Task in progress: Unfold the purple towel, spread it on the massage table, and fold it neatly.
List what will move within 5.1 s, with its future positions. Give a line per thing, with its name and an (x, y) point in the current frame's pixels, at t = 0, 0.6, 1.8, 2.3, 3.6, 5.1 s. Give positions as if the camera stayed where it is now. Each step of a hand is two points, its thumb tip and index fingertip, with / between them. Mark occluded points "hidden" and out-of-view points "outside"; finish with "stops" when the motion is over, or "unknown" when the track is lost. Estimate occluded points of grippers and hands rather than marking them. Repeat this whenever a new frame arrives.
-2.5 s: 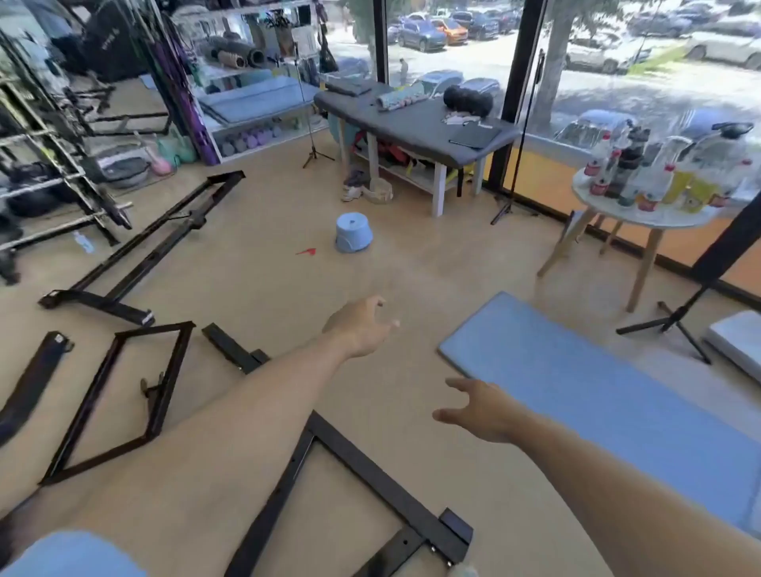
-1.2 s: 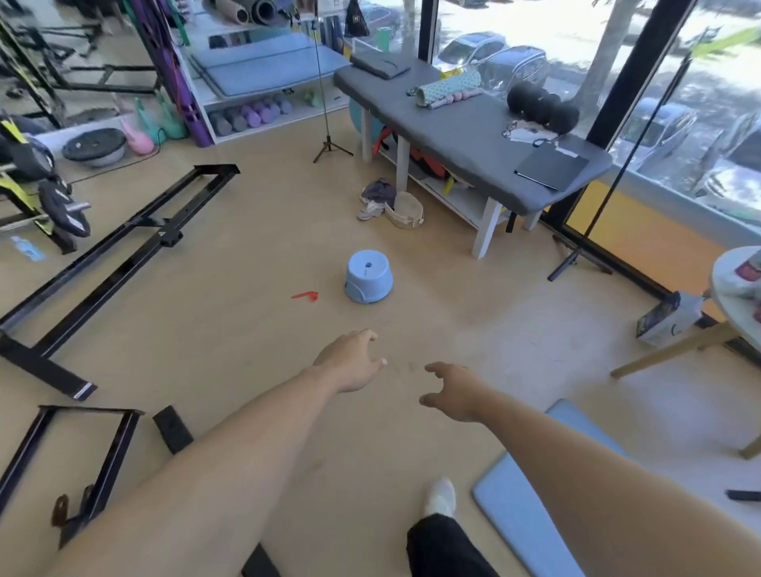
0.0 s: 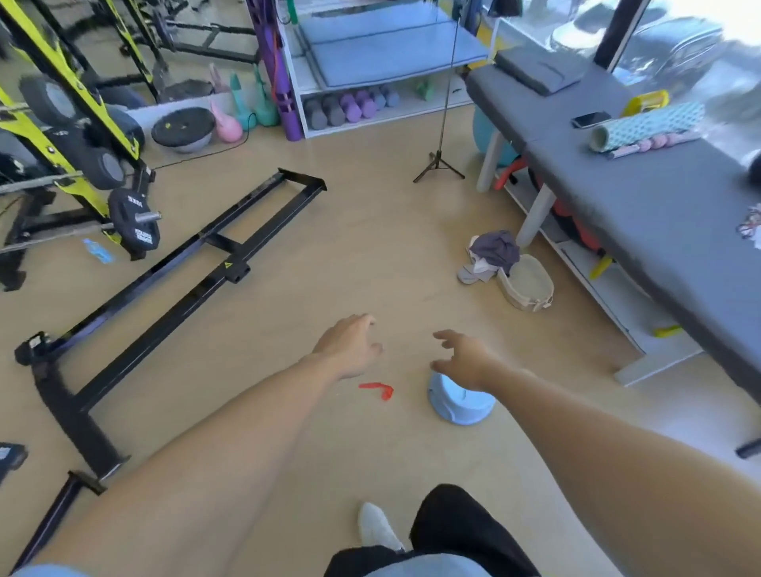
purple towel: (496, 249) (496, 249) (496, 249) (496, 249) (496, 243) (619, 261)
left hand: (381, 344)/(372, 322) (435, 179)/(428, 171) (646, 158)/(650, 158) (612, 196)/(605, 197) (490, 257)/(486, 254) (603, 238)/(612, 242)
right hand: (433, 367)/(437, 337) (476, 223)/(482, 214) (659, 182)/(681, 189) (614, 205)/(615, 208) (507, 245)/(510, 245) (655, 210)/(654, 216)

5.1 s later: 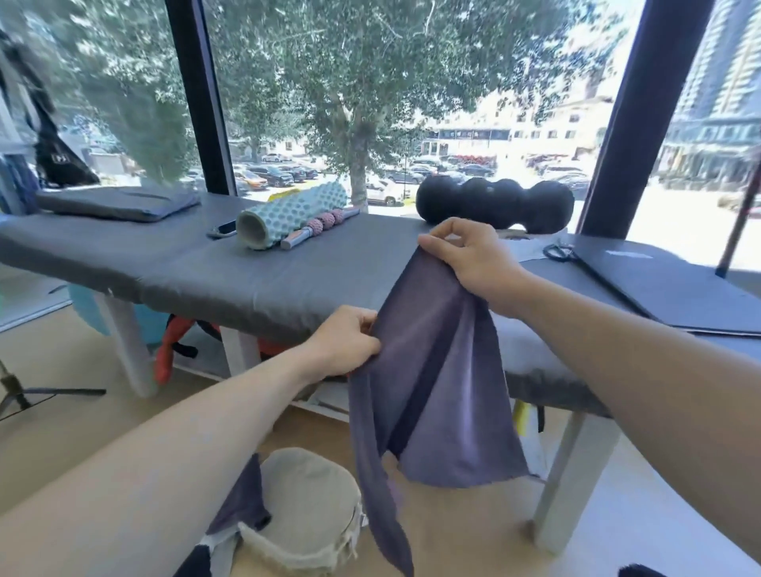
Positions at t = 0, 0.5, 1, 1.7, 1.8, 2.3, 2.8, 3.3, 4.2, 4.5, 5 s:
purple towel: (434, 375) (429, 356) (430, 334) (436, 342) (434, 342) (426, 344) (429, 344) (418, 332) (420, 328) (417, 330) (427, 332)
left hand: (372, 350)/(392, 348) (294, 314)/(309, 322) (314, 240)/(316, 219) (392, 276)/(379, 269) (390, 276)/(378, 268) (361, 274)/(348, 266) (338, 272)/(340, 272) (339, 253)/(338, 259) (390, 271)/(378, 262) (379, 268)/(372, 258) (347, 249)/(350, 245)
right hand: (418, 234)/(426, 250) (545, 218)/(555, 230) (577, 263)/(582, 261) (473, 294)/(480, 285) (474, 294)/(479, 285) (453, 280)/(459, 270) (453, 280)/(448, 283) (442, 264)/(438, 267) (399, 278)/(414, 273) stops

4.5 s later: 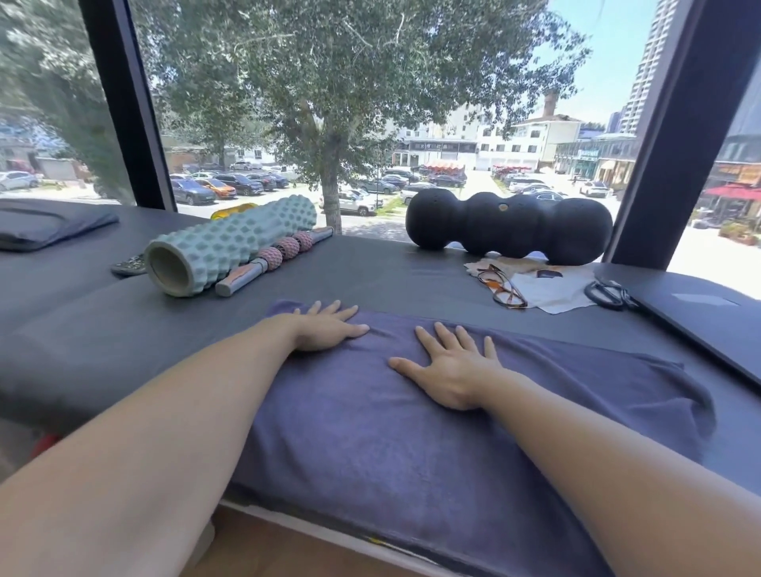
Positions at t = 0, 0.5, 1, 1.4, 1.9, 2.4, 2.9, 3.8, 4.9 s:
purple towel: (428, 428) (442, 428) (425, 418) (433, 422) (417, 416) (417, 409) (394, 398) (427, 420) (509, 433)
left hand: (366, 327)/(353, 306) (317, 295)/(322, 288) (352, 320)/(324, 303) (386, 319)/(378, 301) (388, 347)/(367, 319) outside (595, 461)/(584, 429) outside/(743, 532) outside
right hand: (392, 358)/(418, 325) (394, 360)/(419, 326) (394, 358)/(420, 325) (397, 358)/(422, 325) (594, 349)/(597, 339) (669, 371)/(685, 381) (657, 360)/(651, 374) (689, 375)/(703, 372) (752, 316)/outside

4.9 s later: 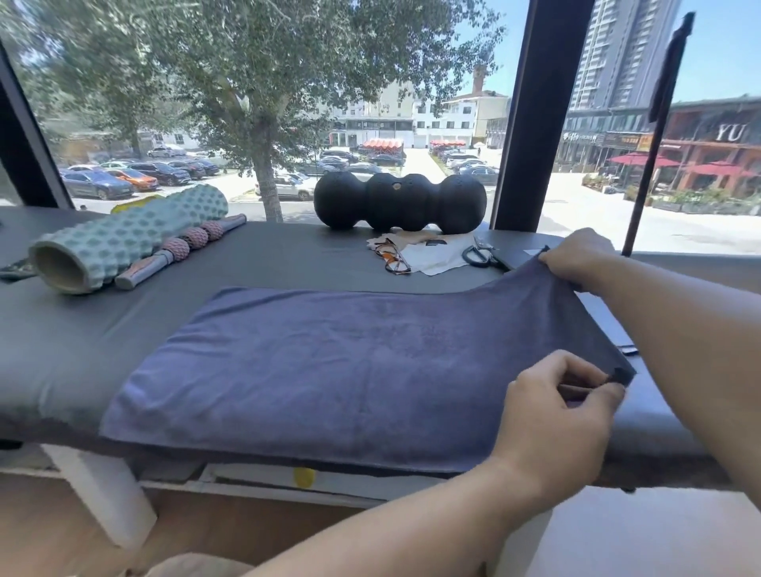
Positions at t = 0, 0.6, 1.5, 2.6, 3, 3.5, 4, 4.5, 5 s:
purple towel: (375, 369) (305, 364) (248, 383) (256, 380) (276, 381) (371, 443) (357, 406) (355, 374) (357, 378)
left hand: (615, 382)/(611, 393) (209, 356)/(193, 387) (107, 409)/(105, 412) (85, 396)/(83, 417) (117, 393)/(93, 422) (212, 357)/(188, 345) (236, 298)/(247, 297) (248, 281)/(258, 282) (301, 275)/(305, 264)
right hand: (549, 260)/(559, 270) (304, 220)/(305, 228) (201, 265)/(218, 283) (213, 284)/(238, 289) (237, 301)/(273, 296) (428, 338)/(415, 338) (428, 313)/(438, 305) (411, 278)/(423, 285) (394, 282)/(382, 274)

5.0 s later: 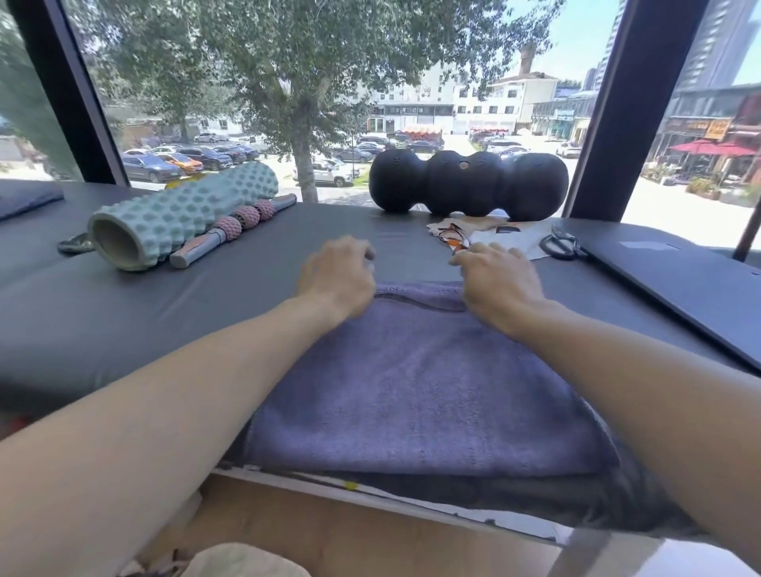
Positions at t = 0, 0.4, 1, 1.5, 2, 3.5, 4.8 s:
purple towel: (426, 381) (425, 374) (421, 368) (423, 368) (422, 378) (446, 365) (449, 345)
left hand: (367, 261)/(370, 248) (375, 292)/(359, 277) (374, 347)/(368, 317) (442, 435)/(435, 361) (382, 462)/(397, 391) (333, 315)/(331, 327) (334, 305)/(319, 301)
right hand: (473, 273)/(457, 263) (439, 292)/(449, 276) (436, 334)/(446, 305) (439, 393)/(434, 335) (472, 491)/(458, 377) (554, 321)/(570, 341) (559, 300)/(561, 290)

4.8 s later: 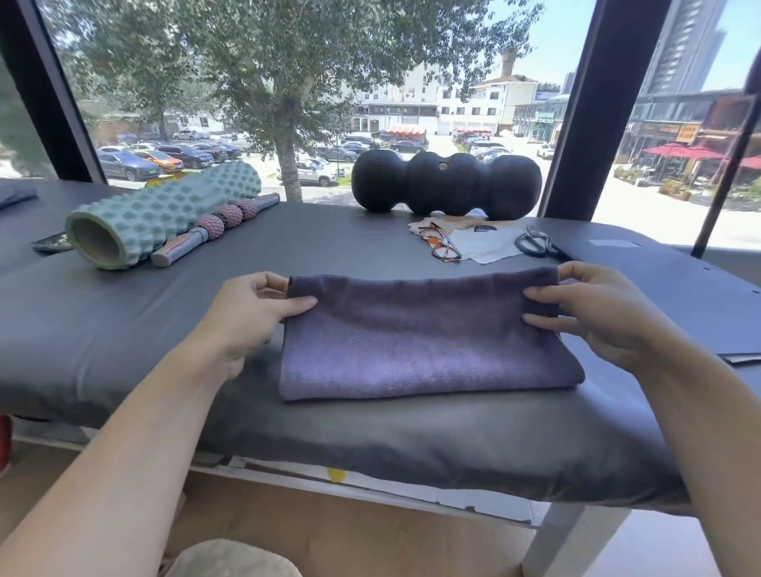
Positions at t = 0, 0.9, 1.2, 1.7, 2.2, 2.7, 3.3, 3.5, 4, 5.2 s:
purple towel: (426, 337) (424, 343) (414, 344) (432, 345) (422, 347) (440, 344) (470, 341) (447, 350) (397, 353) (406, 358)
left hand: (316, 300)/(301, 296) (282, 349)/(303, 351) (368, 320)/(373, 310) (369, 323)/(361, 295) (400, 340)/(359, 298) (418, 375)/(367, 303) (462, 360)/(438, 326) (383, 302)/(399, 308) (349, 300)/(344, 288) (341, 289)/(350, 269)
right hand: (526, 293)/(529, 284) (603, 340)/(565, 356) (440, 312)/(420, 301) (380, 338)/(389, 299) (441, 335)/(459, 303) (517, 316)/(546, 341) (534, 291)/(557, 280) (477, 267)/(478, 257) (347, 380)/(351, 344) (429, 295)/(410, 282)

